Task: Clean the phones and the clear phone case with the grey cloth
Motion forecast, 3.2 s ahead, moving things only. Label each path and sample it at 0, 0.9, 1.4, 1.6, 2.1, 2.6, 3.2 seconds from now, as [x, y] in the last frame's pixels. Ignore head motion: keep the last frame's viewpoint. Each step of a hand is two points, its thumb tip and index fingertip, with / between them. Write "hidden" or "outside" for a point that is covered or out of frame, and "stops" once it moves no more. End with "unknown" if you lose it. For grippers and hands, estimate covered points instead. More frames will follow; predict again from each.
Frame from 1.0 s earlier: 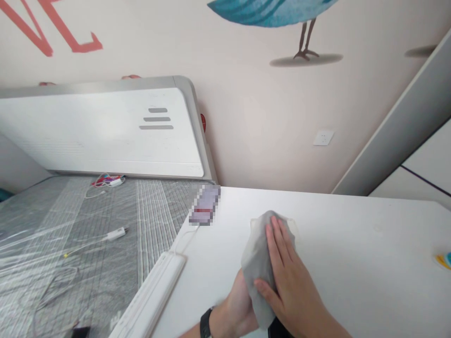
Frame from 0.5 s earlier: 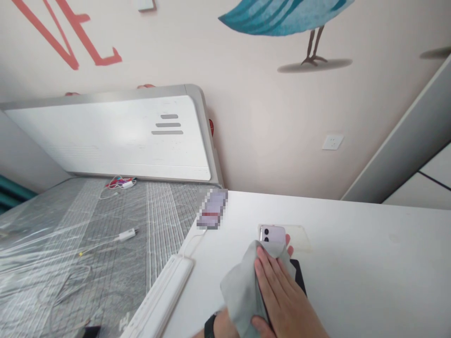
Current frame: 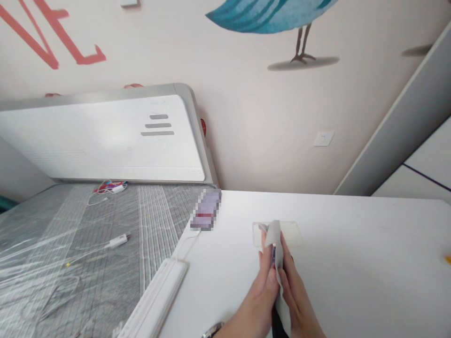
lavender phone: [273, 257] [260, 255] [272, 263] [273, 274] [257, 258] [258, 263] [265, 271]
grey cloth: [278, 255] [301, 270] [281, 283] [285, 277] [270, 289] [273, 283] [278, 290]
left hand: [274, 269]/[268, 238] [244, 233]/[245, 226] [264, 247]/[265, 234] [262, 244]/[261, 233] [242, 232]/[243, 228] [243, 233]/[244, 227] [251, 242]/[256, 225]
right hand: [277, 273]/[280, 239] [306, 244]/[267, 245] [272, 264]/[272, 277] [281, 254]/[271, 262] [267, 278]/[257, 274] [280, 262]/[272, 243] [271, 275]/[261, 260]

